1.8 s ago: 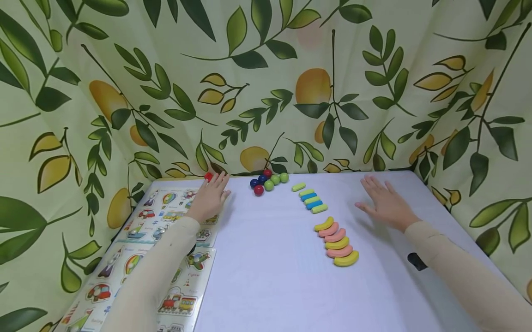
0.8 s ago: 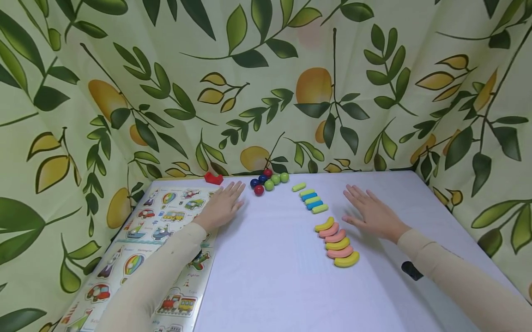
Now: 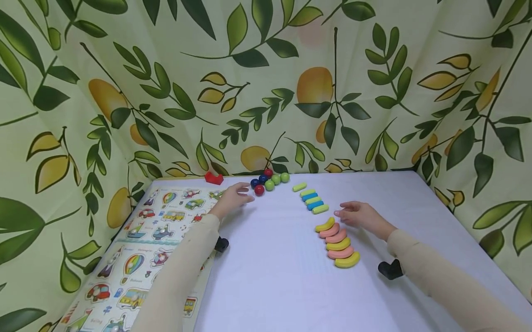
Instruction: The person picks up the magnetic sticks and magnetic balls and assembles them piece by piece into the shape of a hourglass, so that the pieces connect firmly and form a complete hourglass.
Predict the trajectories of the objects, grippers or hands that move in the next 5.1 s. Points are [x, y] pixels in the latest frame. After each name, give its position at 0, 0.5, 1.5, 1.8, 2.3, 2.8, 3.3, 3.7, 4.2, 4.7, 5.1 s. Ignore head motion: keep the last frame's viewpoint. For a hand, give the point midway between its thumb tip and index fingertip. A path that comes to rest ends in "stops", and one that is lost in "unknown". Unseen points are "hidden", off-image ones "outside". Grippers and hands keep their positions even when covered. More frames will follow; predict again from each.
red magnetic ball: [259, 190] [259, 190] [260, 189] [260, 190] [264, 202] [271, 216] [276, 219] [279, 222] [280, 222] [274, 213] [270, 211]
yellow curved magnetic stick: [326, 225] [326, 225] [323, 225] [323, 225] [324, 226] [323, 223] [311, 219] [300, 220] [294, 222] [287, 220] [283, 221]
left hand: [254, 192] [255, 189] [261, 189] [262, 189] [267, 203] [274, 216] [281, 219] [284, 222] [285, 223] [277, 213] [274, 212]
right hand: [342, 211] [339, 215] [334, 221] [334, 221] [333, 223] [333, 218] [322, 212] [311, 214] [307, 214] [301, 217] [297, 221]

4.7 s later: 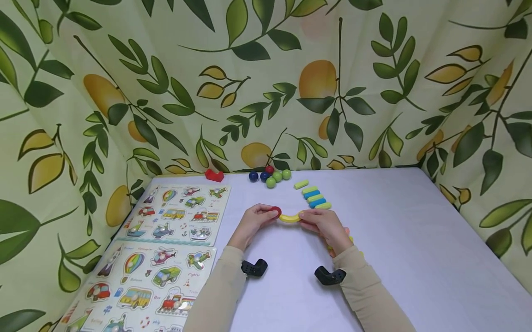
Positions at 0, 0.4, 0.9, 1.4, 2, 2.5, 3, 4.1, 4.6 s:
red magnetic ball: [276, 212] [272, 209] [267, 206] [252, 201] [252, 200] [253, 200] [253, 199] [267, 203] [268, 202]
yellow curved magnetic stick: [289, 219] [285, 220] [281, 219] [266, 212] [264, 212] [265, 213] [263, 212] [275, 219] [275, 219]
green magnetic ball: [271, 183] [271, 183] [271, 183] [271, 183] [270, 182] [269, 187] [284, 208] [290, 221] [289, 223]
left hand: [279, 212] [275, 210] [271, 207] [256, 202] [256, 201] [256, 201] [256, 201] [268, 206] [270, 206]
right hand: [303, 216] [299, 219] [293, 216] [280, 185] [272, 180] [271, 186] [285, 207] [292, 223] [291, 222]

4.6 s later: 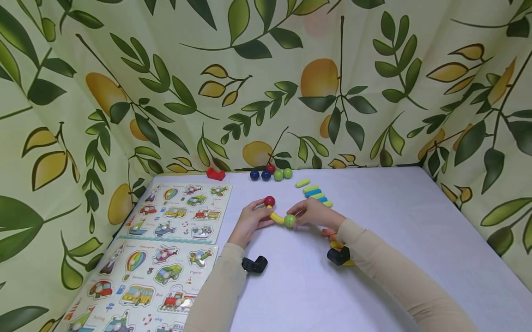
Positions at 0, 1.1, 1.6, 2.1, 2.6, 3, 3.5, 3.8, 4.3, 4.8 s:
yellow curved magnetic stick: [276, 218] [275, 217] [273, 216] [273, 218] [272, 217] [268, 217] [264, 217] stops
green magnetic ball: [290, 221] [289, 222] [288, 223] [286, 228] [286, 227] [280, 226] [275, 225] stops
pink curved magnetic stick: hidden [331, 229] [324, 224] [307, 228] [303, 229] [298, 229] [293, 228] stops
right hand: [293, 221] [339, 225] [333, 225] [315, 227] [312, 227] [315, 210] [297, 175] [293, 173] [288, 173] [288, 175]

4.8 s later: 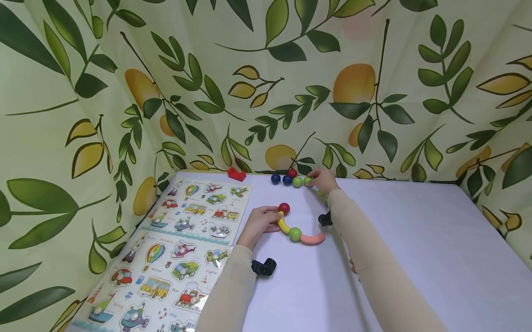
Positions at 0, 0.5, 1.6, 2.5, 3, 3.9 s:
green magnetic ball: [308, 182] [309, 184] [333, 223] [330, 231] stops
pink curved magnetic stick: [364, 252] [364, 252] [364, 252] [364, 252] [364, 252] [363, 241]
left hand: [284, 214] [281, 209] [318, 246] unknown
right hand: [311, 181] [312, 182] [335, 221] [331, 230] [331, 230] [373, 235]

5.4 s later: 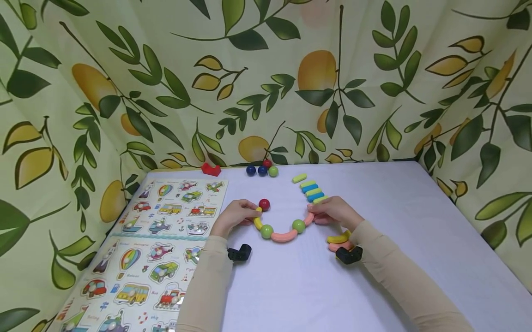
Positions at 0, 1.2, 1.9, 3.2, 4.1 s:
red magnetic ball: [264, 205] [280, 210] [286, 203] stops
yellow curved magnetic stick: [258, 220] [265, 219] [273, 209] stops
pink curved magnetic stick: [309, 219] [297, 218] [300, 209] stops
short lime green magnetic stick: [321, 199] hidden hidden [317, 204] [289, 195]
left hand: [262, 213] [273, 215] stops
right hand: [312, 212] [296, 214] [309, 212] [323, 205] [292, 197]

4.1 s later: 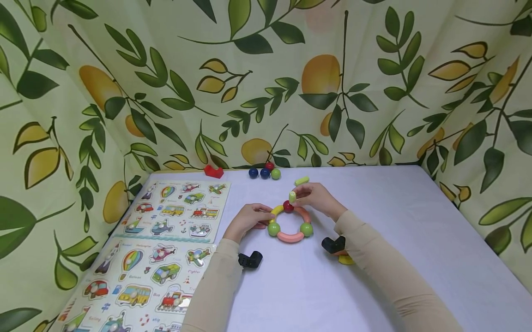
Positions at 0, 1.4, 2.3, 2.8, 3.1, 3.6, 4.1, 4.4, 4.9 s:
red magnetic ball: [288, 207] [279, 208] [276, 212] [276, 213] [276, 213] [276, 213] [276, 215] stops
yellow curved magnetic stick: [276, 212] [273, 224] [278, 230] [278, 230] [278, 230] [278, 230] [280, 232] [283, 234] [283, 235]
green magnetic ball: [274, 229] [283, 235] [294, 238] [294, 238] [293, 238] [294, 238] [297, 237] [301, 237] [301, 237]
pink curved magnetic stick: [291, 238] [302, 233] [308, 228] [309, 228] [308, 228] [308, 228] stops
green magnetic ball: [307, 229] [307, 218] [306, 212] stops
pink curved magnetic stick: [303, 213] [296, 207] [291, 205] stops
short lime green magnetic stick: [292, 197] [282, 200] [279, 204] [279, 205] [278, 204] [278, 204] [278, 206] stops
short blue magnetic stick: [318, 199] [318, 199] [317, 202] [316, 201] [309, 196] [304, 202] stops
right hand: [295, 200] [313, 218] [321, 203] [320, 204] [312, 200] [305, 204] [311, 212] [317, 198] [319, 199]

